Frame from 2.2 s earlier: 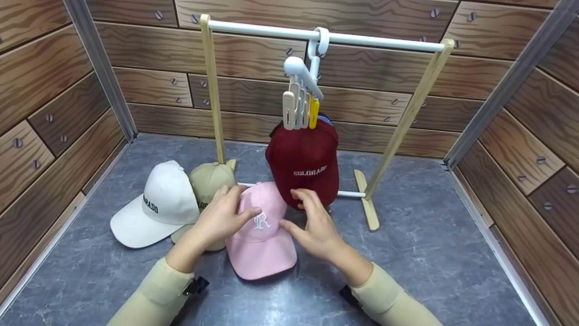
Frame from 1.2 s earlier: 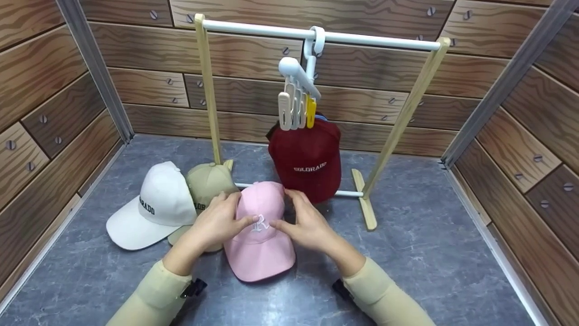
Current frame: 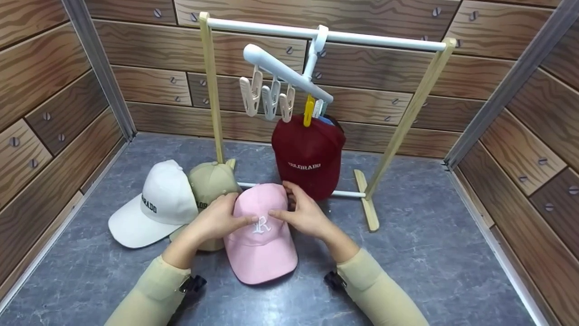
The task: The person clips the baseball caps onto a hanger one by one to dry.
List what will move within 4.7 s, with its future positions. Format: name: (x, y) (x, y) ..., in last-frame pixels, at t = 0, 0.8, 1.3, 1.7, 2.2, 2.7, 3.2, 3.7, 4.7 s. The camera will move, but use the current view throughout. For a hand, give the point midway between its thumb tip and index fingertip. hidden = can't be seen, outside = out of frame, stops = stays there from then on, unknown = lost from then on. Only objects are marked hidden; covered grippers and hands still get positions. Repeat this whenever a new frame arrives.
pink baseball cap: (261, 233) (260, 242) (261, 243) (261, 242) (260, 240) (258, 235) (256, 225) (259, 210) (263, 189)
left hand: (260, 213) (259, 217) (262, 214) (263, 212) (261, 210) (261, 206) (259, 195) (261, 179) (264, 156)
right hand: (286, 200) (283, 209) (286, 213) (287, 212) (285, 209) (284, 204) (282, 194) (285, 179) (289, 158)

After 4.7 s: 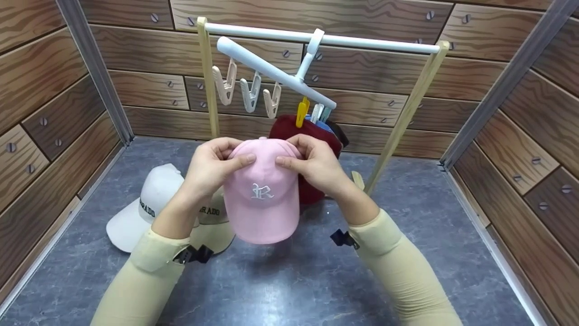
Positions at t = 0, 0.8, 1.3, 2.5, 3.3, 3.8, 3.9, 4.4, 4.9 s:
pink baseball cap: (261, 191) (261, 179) (259, 174) (257, 173) (255, 173) (256, 174) (256, 174) (262, 173) (268, 170)
left hand: (262, 158) (262, 148) (260, 143) (261, 142) (258, 143) (260, 143) (261, 143) (265, 143) (268, 141)
right hand: (287, 160) (287, 150) (285, 145) (276, 110) (269, 103) (274, 106) (276, 107) (280, 104) (280, 103)

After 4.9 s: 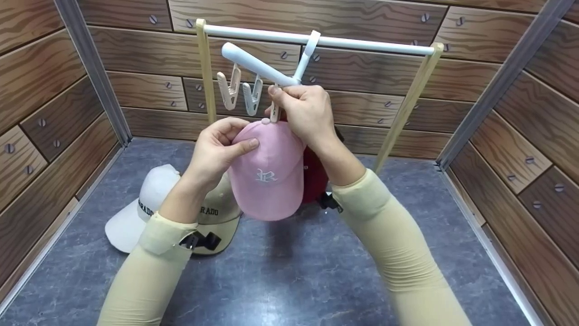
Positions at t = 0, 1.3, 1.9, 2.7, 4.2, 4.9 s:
pink baseball cap: (266, 170) (278, 172) (280, 172) (276, 169) (280, 173) (283, 172)
left hand: (267, 141) (273, 139) (273, 137) (273, 140) (266, 163) (258, 175)
right hand: (278, 103) (284, 104) (286, 106) (286, 110) (312, 148) (313, 174)

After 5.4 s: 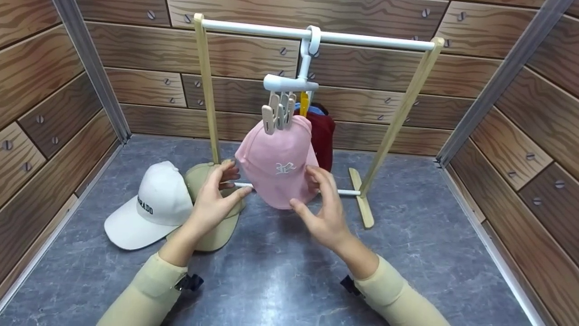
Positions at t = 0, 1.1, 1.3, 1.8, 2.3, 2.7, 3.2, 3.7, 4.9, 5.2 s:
khaki baseball cap: (217, 225) (217, 225) (217, 225) (217, 225) (217, 225) (217, 225) (217, 225) (211, 206) stops
left hand: (253, 179) (226, 177) (220, 175) (214, 169) (217, 166) (217, 167) (217, 168) (215, 171) (218, 181) (218, 182)
right hand: (307, 187) (275, 208) (268, 207) (260, 201) (251, 195) (242, 191) (234, 190) (231, 186) stops

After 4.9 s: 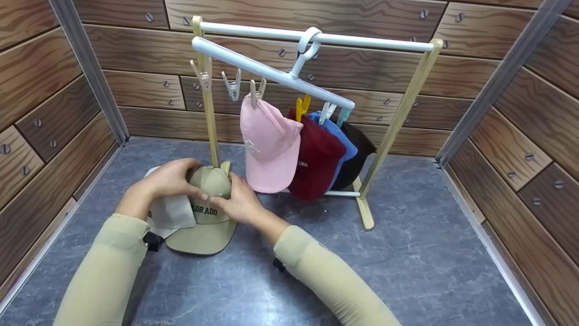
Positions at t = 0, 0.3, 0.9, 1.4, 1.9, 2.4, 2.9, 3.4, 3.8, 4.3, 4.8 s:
khaki baseball cap: (205, 210) (205, 211) (207, 210) (215, 204) (223, 201) (221, 207) (220, 212) (218, 214) (222, 212) (231, 207) (234, 198)
left hand: (217, 184) (217, 184) (220, 184) (226, 179) (232, 177) (232, 180) (230, 183) (227, 183) (223, 181) (223, 178) (224, 168)
right hand: (231, 188) (227, 189) (230, 190) (236, 186) (243, 183) (244, 185) (242, 189) (240, 189) (242, 188) (247, 185) (251, 174)

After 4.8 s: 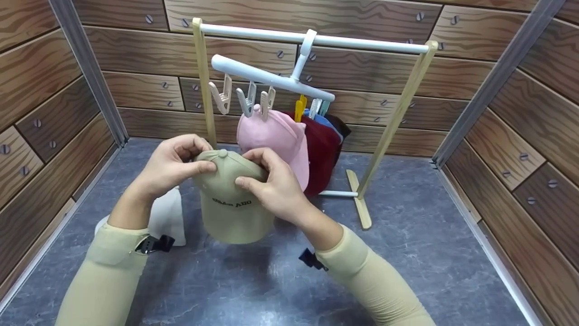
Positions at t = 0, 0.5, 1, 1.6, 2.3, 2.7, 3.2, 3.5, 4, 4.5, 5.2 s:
khaki baseball cap: (234, 197) (237, 185) (239, 174) (239, 167) (237, 166) (234, 169) (230, 172) (228, 173) (228, 173) (230, 174) (242, 173)
left hand: (224, 168) (227, 155) (230, 142) (228, 129) (225, 127) (224, 130) (220, 133) (219, 135) (218, 135) (221, 135) (232, 135)
right hand: (250, 174) (254, 162) (256, 150) (255, 139) (252, 132) (250, 111) (246, 94) (243, 94) (242, 94) (245, 96) (257, 106)

